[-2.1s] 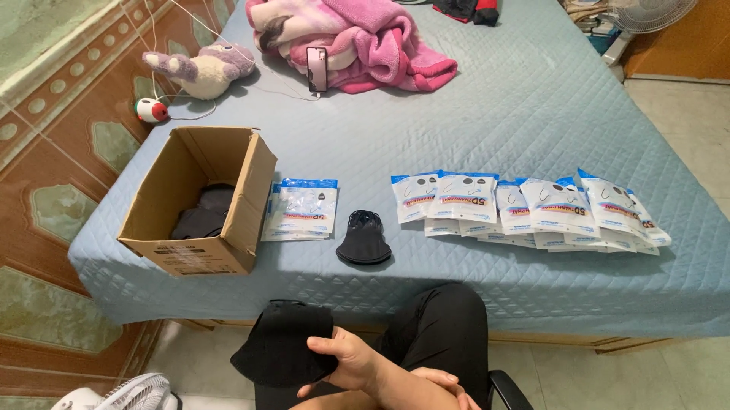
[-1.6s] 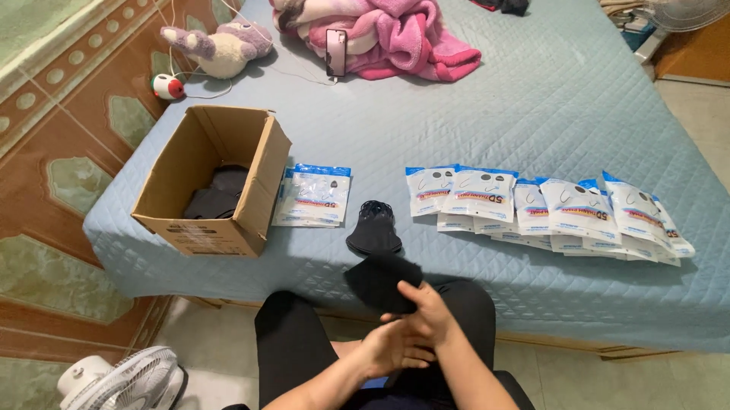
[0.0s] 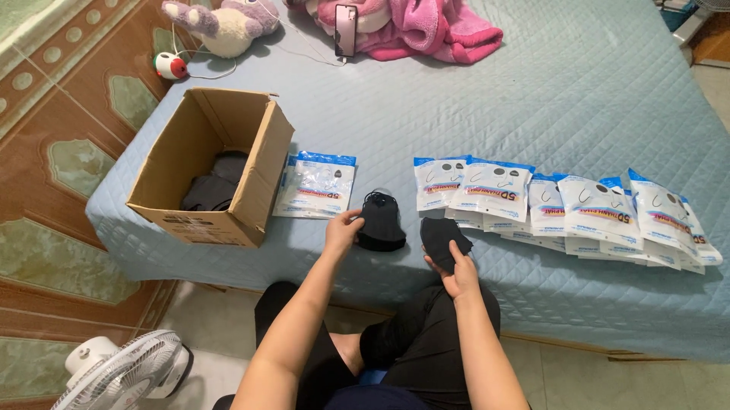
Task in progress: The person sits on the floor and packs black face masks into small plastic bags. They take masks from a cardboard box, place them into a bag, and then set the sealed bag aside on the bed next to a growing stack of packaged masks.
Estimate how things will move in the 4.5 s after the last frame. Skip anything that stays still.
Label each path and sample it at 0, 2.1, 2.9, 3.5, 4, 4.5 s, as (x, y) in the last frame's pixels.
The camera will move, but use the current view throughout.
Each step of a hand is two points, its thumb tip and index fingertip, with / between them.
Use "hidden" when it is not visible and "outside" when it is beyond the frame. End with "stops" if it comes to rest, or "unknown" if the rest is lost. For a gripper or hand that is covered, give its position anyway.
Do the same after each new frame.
black face mask: hidden hidden (422, 244) (409, 235) (380, 227) (381, 226)

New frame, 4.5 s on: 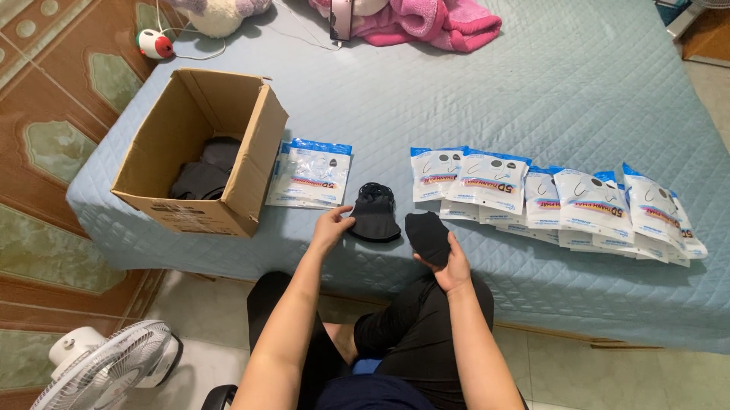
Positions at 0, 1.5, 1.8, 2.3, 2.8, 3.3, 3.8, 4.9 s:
black face mask: hidden (404, 233) (380, 194) (374, 215) (371, 207) (371, 207) (371, 207) hidden
black face mask: hidden hidden hidden hidden hidden (413, 236) (409, 237) (373, 216)
left hand: (354, 220)/(351, 208) (378, 225)/(379, 218) (354, 205)/(354, 197) (352, 220)/(348, 212) (388, 231)/(385, 211) (399, 238)/(396, 224) (386, 233)/(389, 226) (350, 222)/(348, 212)
right hand: (449, 229)/(432, 229) (438, 231)/(427, 235) (449, 229)/(438, 233) (452, 229)/(436, 231) (439, 233)/(424, 232) (431, 232)/(422, 231) (431, 237)/(425, 233) (440, 238)/(442, 232)

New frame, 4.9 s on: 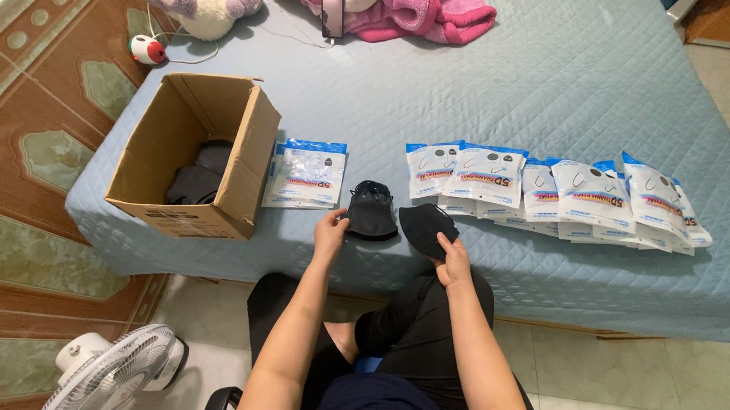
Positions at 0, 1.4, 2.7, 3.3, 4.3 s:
bunch of black face masks: (428, 229) (427, 236) (374, 205) hidden hidden
stack of black face masks: (371, 214) (371, 214) (371, 214) (364, 211) (313, 297)
left hand: (348, 220)/(346, 210) (354, 205)/(353, 194) (357, 210)/(355, 194) (371, 228)/(356, 216) (380, 283)/(371, 241)
right hand: (439, 233)/(440, 227) (442, 235)/(437, 232) (442, 229)/(421, 224) (418, 237)/(418, 225) (394, 274)/(398, 240)

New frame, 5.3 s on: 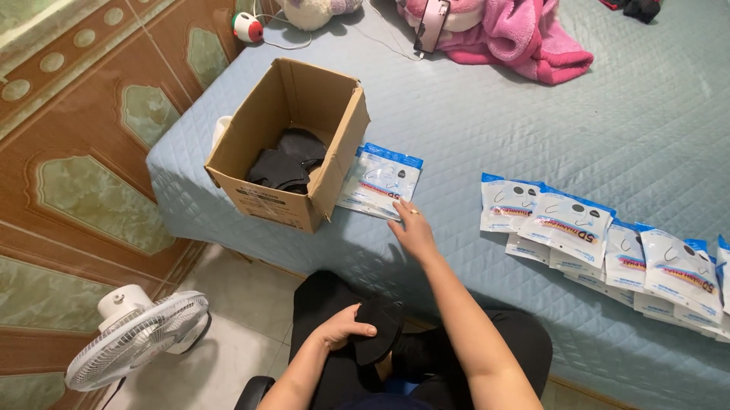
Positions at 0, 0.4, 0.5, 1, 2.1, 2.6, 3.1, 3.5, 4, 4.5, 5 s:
stack of black face masks: (378, 329) (377, 326) (378, 327) (391, 332) outside (437, 398) (426, 399) (423, 396) (415, 393) (408, 391) (424, 383)
white and blue plastic mask bag: (383, 181) (382, 184) (388, 180) (427, 242) (406, 354) (429, 313) (452, 312) (449, 314) (445, 325) stops
left hand: (375, 331)/(381, 315) (376, 328)/(383, 313) (376, 327)/(382, 312) (391, 335)/(392, 308) outside/(454, 402) (425, 405)/(437, 369) (427, 390)/(414, 332) (422, 373)/(417, 336) (410, 354)/(412, 333) (400, 349)/(408, 339) (424, 382)/(419, 350)
right hand: (390, 222)/(394, 202) (398, 207)/(396, 206) (406, 207)/(402, 207) (442, 274)/(438, 272) (443, 380)/(431, 372) (458, 356)/(447, 333) (462, 363)/(458, 333) (440, 366)/(445, 336) (431, 374)/(429, 344) (426, 373)/(418, 345) (437, 368)/(433, 338)

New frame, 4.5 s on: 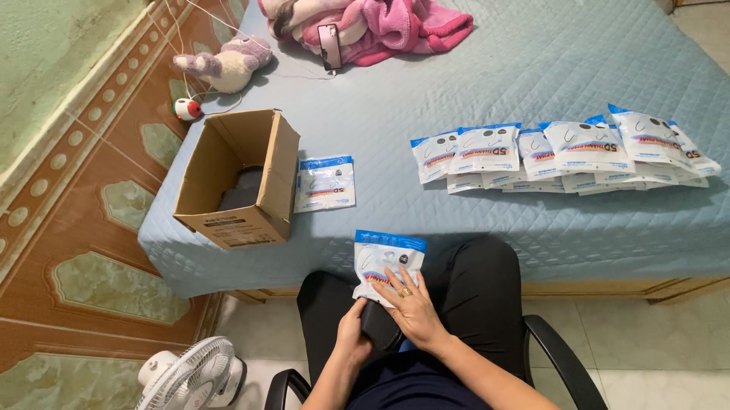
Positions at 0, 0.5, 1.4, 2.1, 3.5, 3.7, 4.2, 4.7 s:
stack of black face masks: (380, 323) (383, 308) hidden hidden hidden hidden hidden hidden
white and blue plastic mask bag: (388, 265) (387, 261) (368, 286) (406, 265) (531, 144) (524, 146) (520, 152) (520, 152)
left hand: (367, 296)/(374, 288) (386, 309)/(381, 290) (380, 294)/(378, 277) (371, 283)/(380, 283) (375, 297)/(378, 298) (388, 305)/(391, 304) stops
right hand: (386, 303)/(373, 283) (393, 294)/(382, 272) (401, 288)/(413, 268) (413, 276)/(409, 270) (543, 149)/(557, 149) (547, 154)/(570, 147) (460, 187)/(458, 177) (374, 207)/(374, 212)

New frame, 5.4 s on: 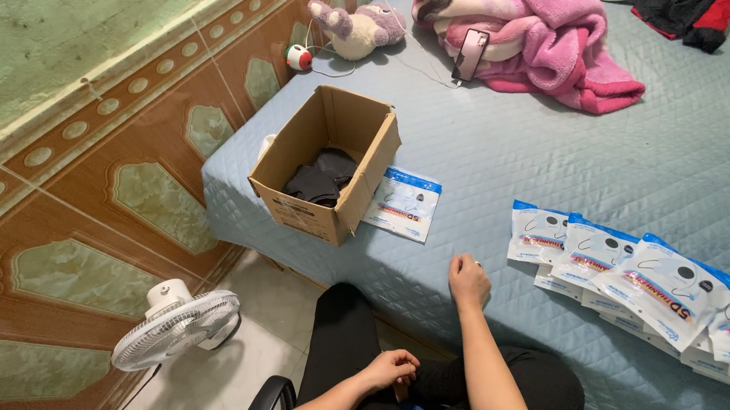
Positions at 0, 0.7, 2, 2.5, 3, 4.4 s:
left hand: (416, 366)/(420, 366) (413, 363)/(418, 362) (416, 362)/(420, 362) (417, 362)/(421, 362) (409, 333)/(416, 326) (323, 184)/(337, 182)

